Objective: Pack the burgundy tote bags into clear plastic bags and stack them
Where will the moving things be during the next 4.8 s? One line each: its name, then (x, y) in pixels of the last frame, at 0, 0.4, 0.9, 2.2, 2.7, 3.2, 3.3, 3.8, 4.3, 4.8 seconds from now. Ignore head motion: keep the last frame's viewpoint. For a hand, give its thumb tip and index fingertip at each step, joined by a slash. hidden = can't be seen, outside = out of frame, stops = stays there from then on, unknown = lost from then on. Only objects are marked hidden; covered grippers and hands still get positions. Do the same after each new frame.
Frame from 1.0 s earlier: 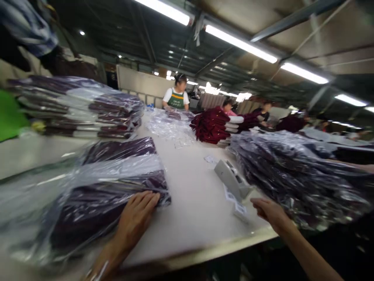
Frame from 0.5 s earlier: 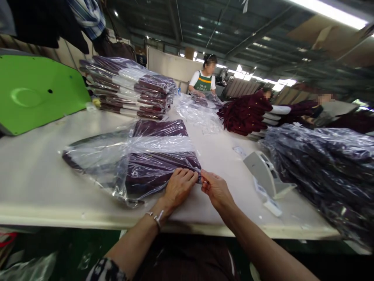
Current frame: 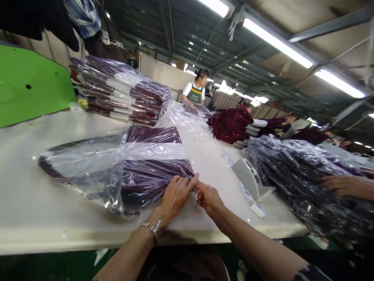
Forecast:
burgundy tote bag in clear plastic: (143, 160) (142, 162) (147, 151) hidden hidden (163, 185) (159, 187) (165, 187) (178, 166) (179, 159)
left hand: (188, 186)/(194, 179) (184, 182)/(192, 177) (176, 175)/(189, 168) unknown
right hand: (193, 182)/(199, 188) (197, 187)/(201, 185) (193, 181)/(200, 179) (229, 178)/(229, 169) (285, 193)/(285, 190) (201, 156)/(200, 152) (194, 157)/(193, 154) (200, 178)/(203, 178) (191, 196)/(190, 194) (174, 195)/(171, 188)

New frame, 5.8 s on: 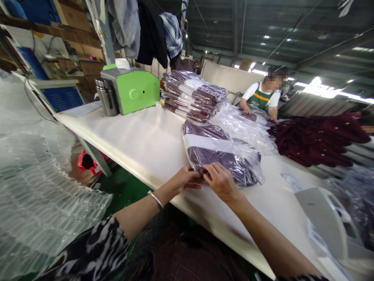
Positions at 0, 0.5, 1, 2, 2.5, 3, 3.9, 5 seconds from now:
burgundy tote bag in clear plastic: (219, 152) (224, 151) (238, 147) (237, 149) (236, 148) (236, 148) (231, 152) (241, 153)
left hand: (205, 176)/(201, 173) (213, 173)/(214, 168) (224, 168)/(232, 157) (230, 180)/(235, 172) unknown
right hand: (206, 171)/(202, 168) (212, 177)/(215, 164) (230, 168)/(227, 162) (365, 226)/(370, 236) outside outside (244, 182)/(248, 190) (249, 182)/(252, 187)

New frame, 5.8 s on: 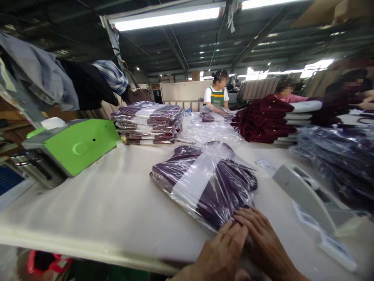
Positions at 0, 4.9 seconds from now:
burgundy tote bag in clear plastic: (205, 180) (148, 107)

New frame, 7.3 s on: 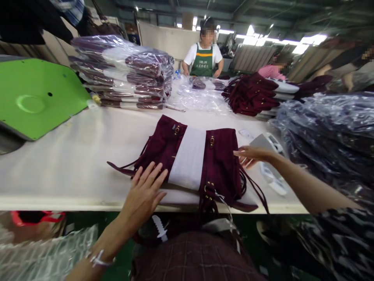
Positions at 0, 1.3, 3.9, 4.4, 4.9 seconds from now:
burgundy tote bag with white band: (190, 160) (194, 144) (195, 136) (202, 125) (190, 136)
left hand: (161, 186)/(165, 170) (170, 162)/(174, 153) (219, 130)/(218, 133) (220, 128)/(220, 128) (218, 126)/(219, 125)
right hand: (231, 151)/(234, 154) (228, 152)/(221, 137) (225, 149)/(222, 148) (235, 135)/(232, 142) (212, 134)/(211, 137)

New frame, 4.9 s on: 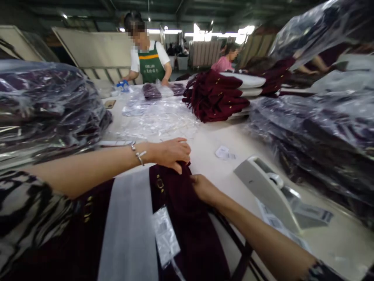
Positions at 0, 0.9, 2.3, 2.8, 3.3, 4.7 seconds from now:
burgundy tote bag with white band: (131, 226) (153, 236) (165, 237) (154, 229) stops
clear plastic bag: hidden hidden hidden hidden (161, 129) (68, 158)
right hand: (177, 189)/(178, 191) (164, 151)/(169, 138) (174, 162)/(177, 155) (165, 153)/(171, 145) (167, 157)/(169, 152) (100, 173)/(107, 179)

